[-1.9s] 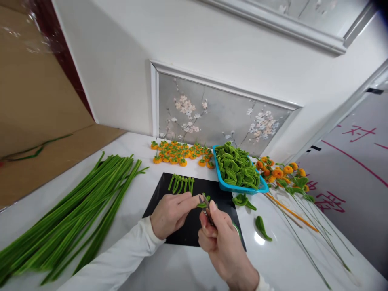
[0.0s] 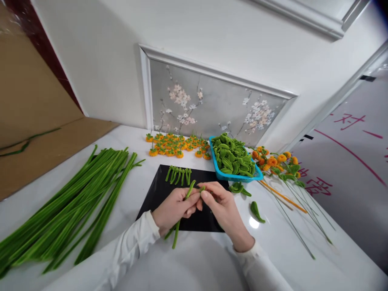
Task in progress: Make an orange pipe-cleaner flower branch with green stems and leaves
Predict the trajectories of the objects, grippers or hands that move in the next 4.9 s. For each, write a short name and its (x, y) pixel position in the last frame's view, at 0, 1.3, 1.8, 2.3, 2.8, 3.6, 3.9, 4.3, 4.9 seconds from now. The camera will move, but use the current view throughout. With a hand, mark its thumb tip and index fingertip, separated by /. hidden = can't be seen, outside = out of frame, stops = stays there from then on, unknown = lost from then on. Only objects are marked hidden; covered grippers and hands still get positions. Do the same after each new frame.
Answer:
small thread snips: hidden hidden hidden hidden (218, 197) (216, 189) stops
green pipe cleaner piece: (184, 211) (190, 206) (195, 208) (187, 208) (188, 193) (181, 190) (181, 192) (185, 192) (188, 203)
green pipe cleaner piece: (178, 226) hidden hidden hidden hidden (174, 198) stops
left hand: (204, 193)/(202, 209) (200, 202)/(199, 209) (200, 207)/(199, 212) (197, 201)/(195, 205) (193, 190)/(190, 193) (172, 168)/(167, 168) (170, 167)/(165, 170) (172, 168)/(167, 174) (190, 188)/(190, 198)
right hand: (204, 190)/(199, 188) (211, 187)/(209, 185) (216, 184)/(214, 187) (210, 193)/(202, 186) (210, 194)/(207, 186) (192, 210)/(193, 221) (193, 211)/(193, 222) (200, 202)/(196, 199) (211, 193)/(203, 195)

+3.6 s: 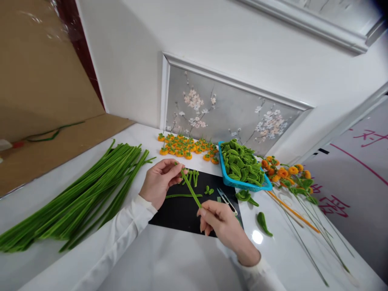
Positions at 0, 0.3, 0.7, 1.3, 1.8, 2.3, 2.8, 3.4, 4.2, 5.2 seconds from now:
green pipe cleaner piece: (191, 188) (191, 190) (194, 191) (196, 201) (203, 195) (205, 198) (202, 205) (201, 207) (199, 209) (200, 201)
left hand: (184, 166)/(180, 165) (182, 164)/(178, 167) (184, 165)/(178, 171) (200, 187)/(199, 197) (207, 198)/(204, 201) (206, 198)/(204, 202) (207, 199)/(202, 207) (208, 203)/(202, 208) (208, 205)/(200, 211) (206, 194)/(200, 198)
right hand: (200, 209)/(200, 220) (200, 210)/(200, 222) (208, 203)/(204, 199) (219, 195)/(211, 196) (212, 197)/(210, 202) (206, 197)/(207, 203) (208, 198)/(201, 194) (205, 197)/(204, 200) (205, 202)/(204, 203) (197, 206)/(202, 200)

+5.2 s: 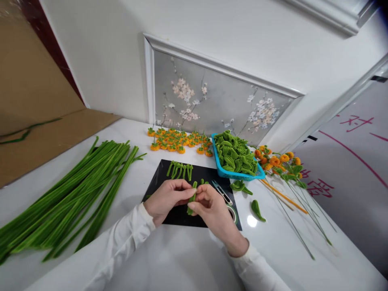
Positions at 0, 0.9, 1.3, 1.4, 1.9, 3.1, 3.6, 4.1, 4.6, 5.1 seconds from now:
green pipe cleaner piece: (193, 196) (200, 193) (201, 188) (200, 187) (197, 185) (198, 185) (196, 184) (199, 188) (202, 192) (197, 183)
left hand: (199, 189)/(193, 194) (197, 197)/(201, 202) (198, 192)/(201, 194) (198, 189)/(199, 191) (194, 186)/(197, 186) (196, 187)/(199, 189) (193, 183)/(195, 183) (197, 190)/(199, 196) (199, 192)/(202, 198) (195, 184)/(196, 185)
right hand: (191, 202)/(195, 195) (208, 187)/(201, 188) (210, 186)/(203, 187) (210, 188)/(201, 186) (206, 189)/(201, 188) (205, 188)/(200, 191) (206, 191)/(199, 189) (203, 187)/(197, 189) (205, 186)/(205, 190) (202, 190)/(198, 190)

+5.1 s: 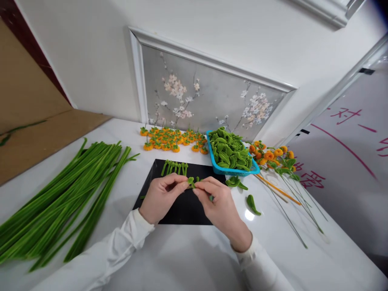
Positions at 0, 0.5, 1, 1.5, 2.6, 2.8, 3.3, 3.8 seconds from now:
green pipe cleaner piece: (191, 183) (191, 184) (192, 183) (196, 186) (194, 186) (194, 187) stops
left hand: (189, 184)/(190, 184) (187, 185)/(191, 186) (192, 186)/(193, 182) (194, 190)/(196, 186) (192, 188)/(195, 185) (193, 190)/(197, 190) (196, 191)/(200, 189) (193, 193)/(199, 193)
right hand: (196, 189)/(192, 190) (193, 191)/(188, 196) (197, 190)/(192, 193) (202, 188)/(199, 182) (205, 188)/(199, 183) (202, 190)/(194, 191) (206, 190)/(196, 192) (203, 193)/(193, 197)

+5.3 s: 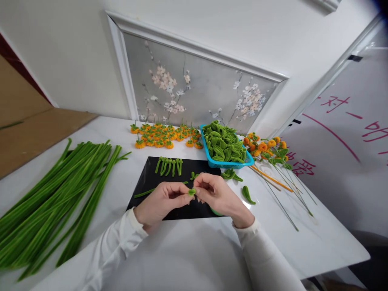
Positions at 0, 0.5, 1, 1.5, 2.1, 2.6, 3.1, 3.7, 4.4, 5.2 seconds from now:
green pipe cleaner piece: (192, 192) (186, 183) (187, 183) (184, 181) (184, 182) (180, 180) (183, 183) (182, 182) (185, 184) (185, 186)
left hand: (194, 197)/(191, 204) (188, 186)/(189, 194) (186, 187)/(192, 183) (189, 185)/(191, 185) (186, 185)/(189, 183) (185, 184)/(184, 192) (187, 186)/(191, 190) (185, 184)/(188, 191) (187, 187)/(190, 201) (189, 187)/(188, 199)
right hand: (194, 190)/(196, 193) (193, 183)/(191, 185) (196, 185)/(192, 190) (197, 182)/(191, 185) (193, 185)/(190, 190) (192, 181)/(188, 184) (186, 184)/(189, 186) (187, 183)/(189, 184) (187, 187)/(190, 188) (196, 185)/(183, 183)

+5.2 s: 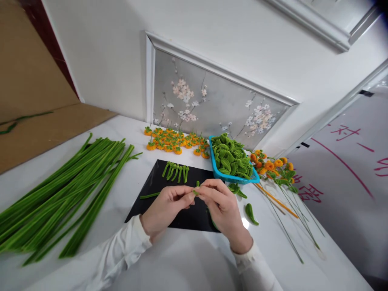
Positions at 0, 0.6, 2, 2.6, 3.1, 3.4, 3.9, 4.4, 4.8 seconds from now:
green pipe cleaner piece: (195, 192) (197, 197) (203, 194) (203, 192) (203, 188) (203, 193) (202, 196) (190, 183) (188, 187)
left hand: (199, 194)/(197, 206) (200, 193)/(191, 214) (198, 195)/(196, 197) (196, 195)/(200, 196) (195, 194)/(195, 192) (196, 197)/(197, 195) (203, 202)/(203, 208) (195, 187)/(196, 188) (190, 186)/(191, 179)
right hand: (206, 194)/(194, 189) (206, 196)/(193, 194) (205, 200)/(204, 185) (207, 196)/(205, 182) (204, 194)/(204, 185) (204, 195)/(201, 197) (205, 198)/(198, 191) (187, 199)/(184, 208) (188, 199)/(187, 207)

